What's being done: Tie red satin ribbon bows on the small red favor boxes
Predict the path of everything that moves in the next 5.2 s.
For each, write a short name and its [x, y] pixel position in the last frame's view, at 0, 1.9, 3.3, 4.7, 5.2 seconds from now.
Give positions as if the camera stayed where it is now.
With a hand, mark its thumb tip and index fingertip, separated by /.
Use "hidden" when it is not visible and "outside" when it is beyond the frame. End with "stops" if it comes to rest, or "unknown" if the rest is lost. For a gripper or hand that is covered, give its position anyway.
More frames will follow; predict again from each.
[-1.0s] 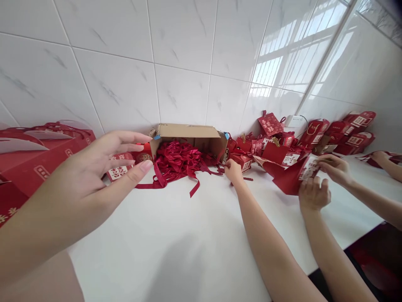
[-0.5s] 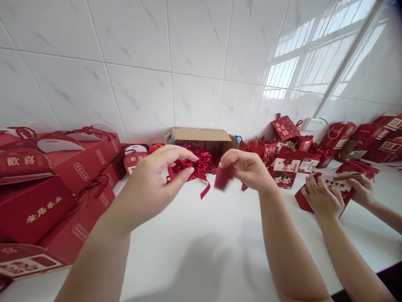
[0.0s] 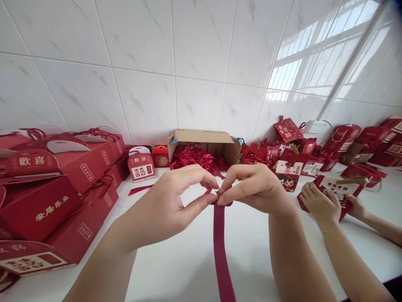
dark red handle strap: [220, 243] outside [138, 168] [181, 212] [178, 265]
red floral gift box with gold characters: hidden hidden [222, 205] [225, 203] [210, 207]
right hand: [226, 197]/[221, 211] [274, 226]/[275, 250] [220, 189]/[239, 185] [215, 216]/[233, 214] [215, 223]/[232, 234]

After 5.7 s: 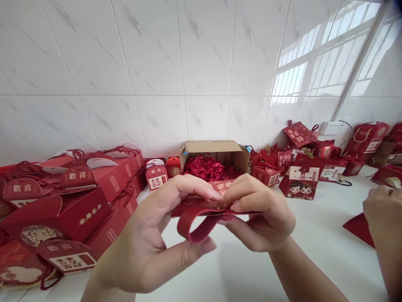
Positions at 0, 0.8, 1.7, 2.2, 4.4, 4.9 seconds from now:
dark red handle strap: [195, 225] [189, 199] [190, 176] [189, 176] [302, 178] [302, 178]
red floral gift box with gold characters: [217, 200] [218, 201] [201, 245] [191, 230] [297, 206] [297, 206]
pinkish red favor box with white lining: [95, 179] [95, 179] [95, 179] [95, 179] [95, 179] [108, 179]
left hand: [210, 238]/[218, 202] [203, 196]/[208, 188] [206, 180]/[201, 178] [208, 179]/[205, 175] [203, 256]/[211, 228] [86, 187]/[99, 170]
right hand: [222, 214]/[236, 220] [217, 200]/[232, 202] [204, 200]/[203, 188] [201, 201]/[206, 190] [211, 208]/[210, 197] [210, 204]/[210, 196]

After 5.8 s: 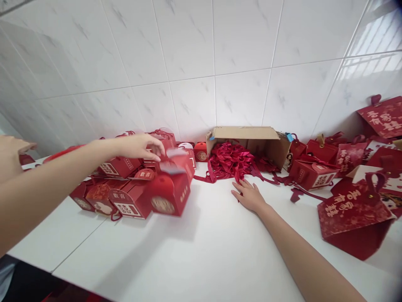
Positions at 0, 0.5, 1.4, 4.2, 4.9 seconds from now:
dark red favor box with round gold emblem: [168, 195] [179, 209] stops
pinkish red favor box with white lining: [181, 164] [212, 188] [224, 203] [228, 208] [229, 204]
left hand: [161, 159]/[161, 156] [185, 172]/[186, 169] [225, 207]/[220, 202] unknown
right hand: [233, 191]/[233, 183] [237, 188]/[230, 182] [242, 198]/[253, 203] [250, 223]/[253, 230] [251, 208]/[260, 218]

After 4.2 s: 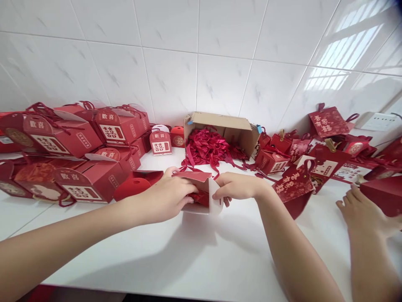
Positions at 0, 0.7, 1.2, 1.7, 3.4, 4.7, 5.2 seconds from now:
pinkish red favor box with white lining: [200, 191] [202, 188] [204, 183] stops
pinkish red double-happiness box: [118, 126] [118, 126] [118, 126] [118, 126] [118, 116] [164, 154] [169, 149]
right hand: [217, 199]/[219, 205] [219, 187]/[226, 195] [226, 167]/[230, 176] unknown

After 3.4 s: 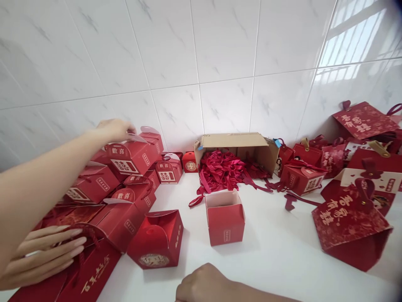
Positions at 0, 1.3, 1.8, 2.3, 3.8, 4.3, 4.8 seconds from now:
pinkish red double-happiness box: [134, 154] [180, 186] [185, 178] [188, 179] [188, 182] stops
pinkish red favor box with cord handle: [91, 183] [91, 183] [91, 183] [91, 183] hidden [94, 183] [86, 170]
left hand: [139, 138]/[134, 135] [183, 171]/[180, 171] [188, 164]/[186, 161] [187, 164]/[190, 158] unknown

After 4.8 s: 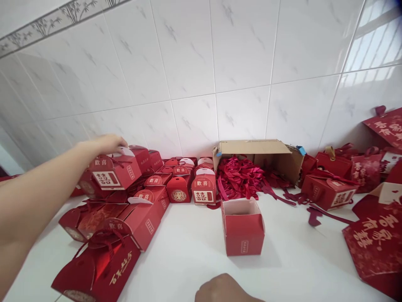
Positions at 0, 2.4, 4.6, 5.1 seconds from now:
pinkish red favor box with cord handle: [115, 170] [157, 236] stops
dark red favor box with cord handle: [88, 185] [96, 177] [190, 262] [189, 263]
pinkish red double-happiness box: hidden [122, 160] [225, 207] [225, 207]
left hand: [129, 150]/[126, 148] [119, 158]/[96, 158] unknown
right hand: outside [199, 300]/outside outside/[206, 243] unknown

